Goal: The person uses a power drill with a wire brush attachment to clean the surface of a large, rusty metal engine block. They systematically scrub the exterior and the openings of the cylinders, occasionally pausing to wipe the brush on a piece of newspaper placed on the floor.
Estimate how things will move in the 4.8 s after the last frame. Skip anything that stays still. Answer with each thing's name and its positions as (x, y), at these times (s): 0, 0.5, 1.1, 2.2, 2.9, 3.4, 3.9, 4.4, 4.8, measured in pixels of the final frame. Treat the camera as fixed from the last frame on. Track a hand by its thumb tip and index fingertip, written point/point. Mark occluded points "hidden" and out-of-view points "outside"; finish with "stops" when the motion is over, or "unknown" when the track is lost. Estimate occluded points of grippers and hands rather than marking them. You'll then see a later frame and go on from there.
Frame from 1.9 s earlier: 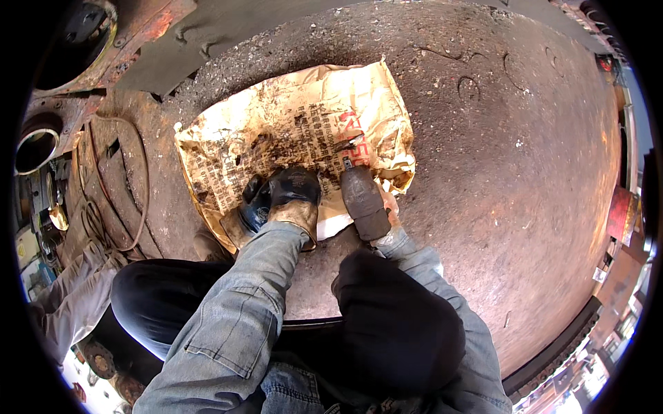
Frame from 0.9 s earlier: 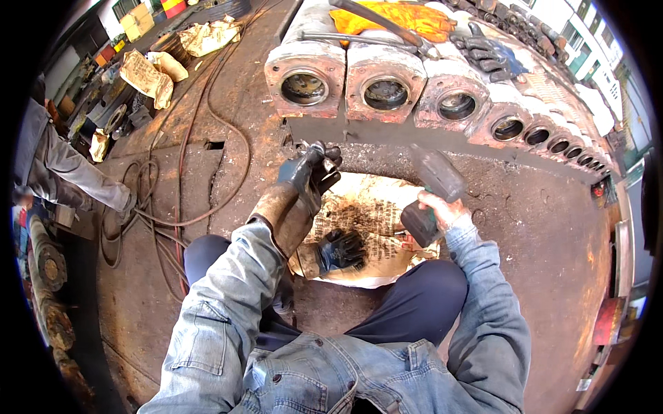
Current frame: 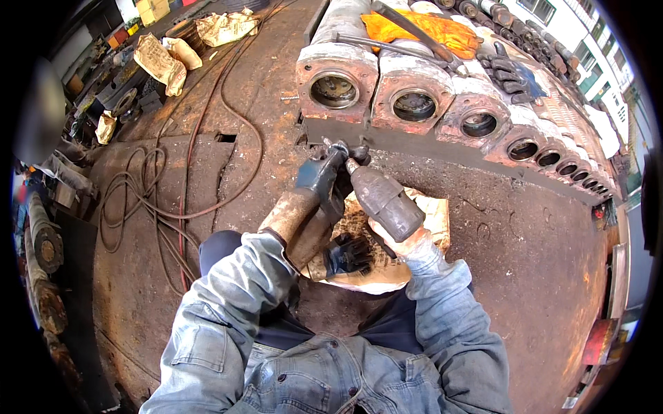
cordless power drill (impact driver): (385, 203) (404, 159) (414, 153) hidden (373, 153) (374, 151) (373, 157) (378, 151) (371, 155)
metal drill bit attachment with socket: (345, 158) (373, 99) (385, 96) hidden (368, 93) (369, 92) (366, 87) stops
left hand: (341, 148)/(347, 147) (329, 124)/(350, 135) (305, 108)/(329, 119) (262, 112)/(290, 119) (271, 120)/(291, 126) (343, 93)/(363, 108) (365, 80)/(384, 97) (369, 87)/(382, 99) (371, 91)/(383, 100)
right hand: (386, 219)/(373, 196) (375, 176)/(383, 160) (389, 162)/(391, 147) (393, 150)/(378, 141) (383, 154)/(368, 144) (369, 154)/(363, 148) (387, 155)/(374, 146) (375, 153)/(375, 142) (398, 153)/(377, 144)

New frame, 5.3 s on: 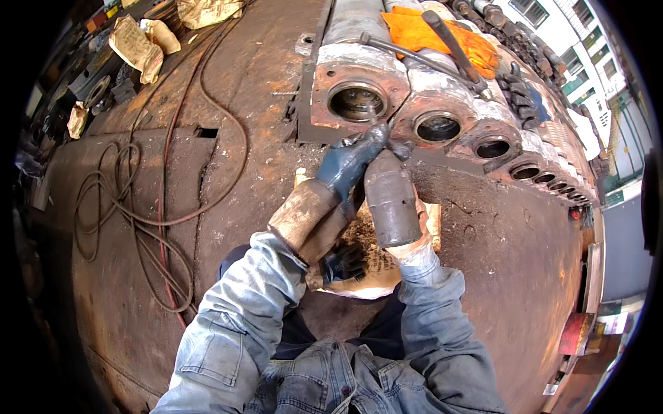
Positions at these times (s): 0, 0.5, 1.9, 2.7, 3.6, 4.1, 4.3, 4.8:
cordless power drill (impact driver): (392, 200) (357, 182) (318, 187) (336, 224) (376, 260) (372, 215) (367, 196) (376, 190)
metal drill bit attachment with socket: (377, 126) (330, 114) (320, 123) (326, 166) (358, 207) (363, 166) (356, 149) (357, 130)
left hand: (381, 127)/(399, 144) (341, 121)/(346, 130) (300, 130)/(300, 134) (332, 135)/(337, 146) (360, 160)/(377, 177) (363, 149)/(381, 159) (352, 137)/(371, 136) (366, 130)/(362, 136)
right hand: (411, 185)/(386, 177) (342, 193)/(344, 175) (322, 185)/(320, 178) (337, 249)/(352, 208) (377, 282)/(393, 246) (363, 228)/(374, 207) (359, 203)/(362, 187) (368, 196)/(366, 180)

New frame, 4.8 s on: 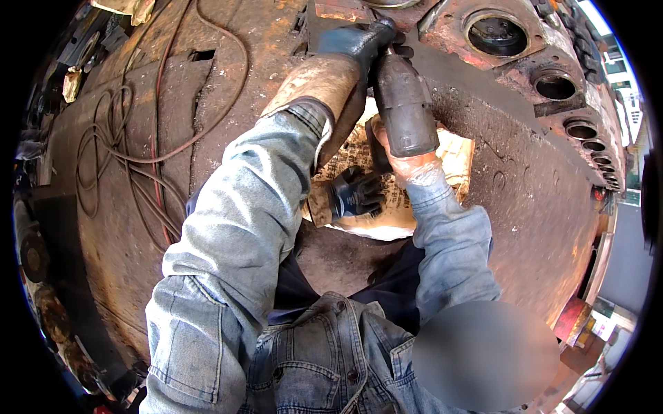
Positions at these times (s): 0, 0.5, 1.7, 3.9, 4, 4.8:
cordless power drill (impact driver): (404, 106) (368, 103) (360, 103) (432, 119) (430, 120) (421, 117)
metal drill bit attachment with socket: (381, 25) (366, 28) (372, 19) (420, 27) (421, 27) (427, 26)
left hand: (394, 25)/(387, 37) (345, 28)/(329, 34) (382, 26)/(384, 42) (455, 43)/(441, 50) (454, 42)/(440, 49) (447, 39)/(439, 46)
right hand: (394, 113)/(390, 93) (375, 129)/(393, 94) (364, 132)/(388, 96) (447, 110)/(427, 92) (448, 108)/(427, 92) (431, 109)/(414, 98)

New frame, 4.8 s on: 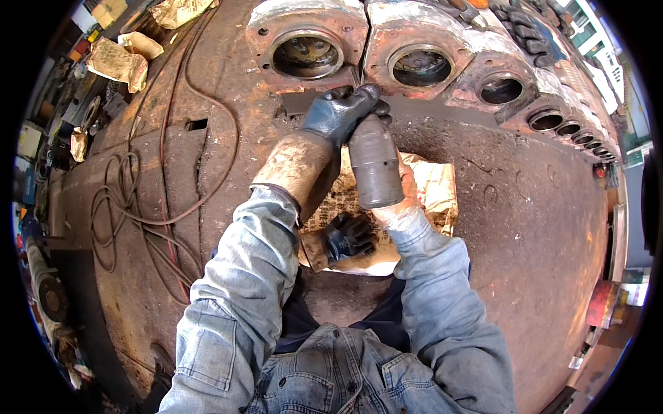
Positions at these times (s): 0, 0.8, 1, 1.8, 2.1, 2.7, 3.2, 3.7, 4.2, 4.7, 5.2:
cordless power drill (impact driver): (375, 162) (361, 161) (358, 160) (365, 192) (380, 228) (385, 236) (398, 240) (406, 247) (407, 237) (411, 237) (418, 233)
metal drill bit attachment with socket: (362, 81) (354, 92) (353, 89) (354, 125) (369, 162) (368, 177) (381, 175) (383, 179) (350, 59) (322, 56) (305, 51)
left hand: (376, 89)/(377, 95) (348, 93)/(352, 94) (347, 90)/(352, 91) (364, 85)/(368, 97) (371, 128)/(382, 138) (375, 134)/(390, 139) (388, 126)/(405, 129) (394, 131)/(415, 137) (371, 83)/(371, 85) (327, 73)/(321, 73) (313, 82)/(304, 76)
right hand: (381, 154)/(368, 147) (347, 180)/(367, 149) (344, 181)/(367, 153) (366, 217)/(381, 175) (400, 244)/(403, 213) (399, 263)/(404, 224) (389, 268)/(403, 226) (394, 268)/(399, 226) (391, 262)/(398, 217) (392, 275)/(397, 227) (396, 274)/(401, 218)

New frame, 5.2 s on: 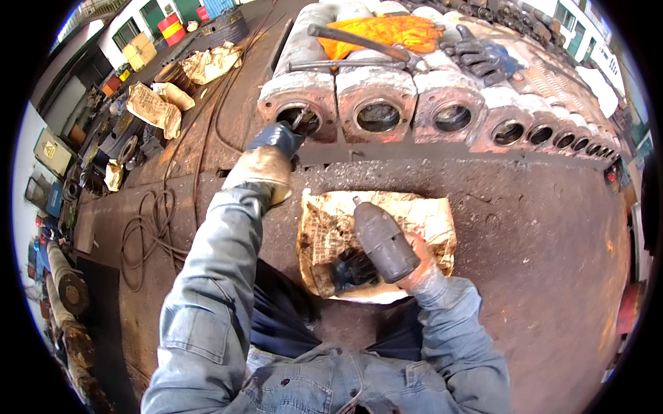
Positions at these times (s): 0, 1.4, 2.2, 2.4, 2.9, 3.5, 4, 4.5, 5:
cordless power drill (impact driver): (385, 241) (448, 216) (412, 233) (390, 241) (383, 248) (437, 219) (472, 222) (448, 215) (456, 215)
metal drill bit attachment with socket: (299, 119) (377, 230) (345, 217) (342, 207) (354, 212) (403, 160) (435, 154) (417, 162) (429, 152)
left hand: (305, 139)/(301, 136) (382, 240)/(378, 240) (349, 210)/(367, 215) (335, 188)/(356, 188) (353, 186)/(378, 191) (318, 185)/(318, 193) (298, 270)/(288, 262) (296, 284)/(288, 273) (296, 264)/(284, 251)
right hand: (369, 273)/(372, 231) (418, 234)/(425, 217) (390, 255)/(389, 225) (367, 261)/(357, 228) (368, 273)/(367, 232) (414, 239)/(425, 209) (432, 236)/(445, 220) (424, 232)/(428, 219) (423, 224)/(436, 209)

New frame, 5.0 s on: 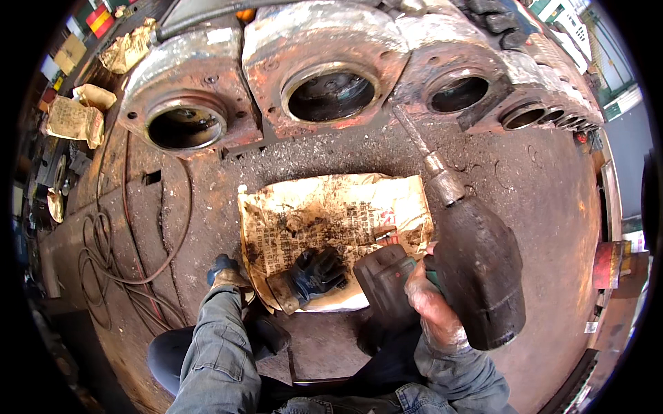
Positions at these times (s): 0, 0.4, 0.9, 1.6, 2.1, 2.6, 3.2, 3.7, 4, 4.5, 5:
cordless power drill (impact driver): (473, 272) (458, 265) (393, 253) (370, 216) (385, 192) (377, 194) (350, 204) (328, 201) (324, 191) (323, 211) (316, 202)
metal drill bit attachment with socket: (427, 153) (401, 144) (339, 160) (302, 120) (319, 103) (323, 106) (306, 101) (297, 96) (300, 92) (287, 92) (277, 87)
left hand: (246, 279)/(230, 264) (274, 223)/(270, 225) (297, 217)/(302, 221) (287, 113)/(338, 118) (329, 100)/(331, 103) (326, 102)/(333, 101) (270, 115)/(287, 114) (203, 173)/(246, 163) (199, 181)/(239, 164) (291, 100)/(334, 119) (286, 93)/(329, 121)
right hand: (424, 294)/(438, 251) (401, 292)/(426, 240) (357, 288)/(370, 247) (324, 243)/(330, 214) (334, 226)/(343, 187) (334, 224)/(344, 191) (333, 212)/(324, 183) (337, 193)/(316, 171) (296, 207)/(301, 178) (329, 215)/(323, 190) (293, 238)/(323, 188)

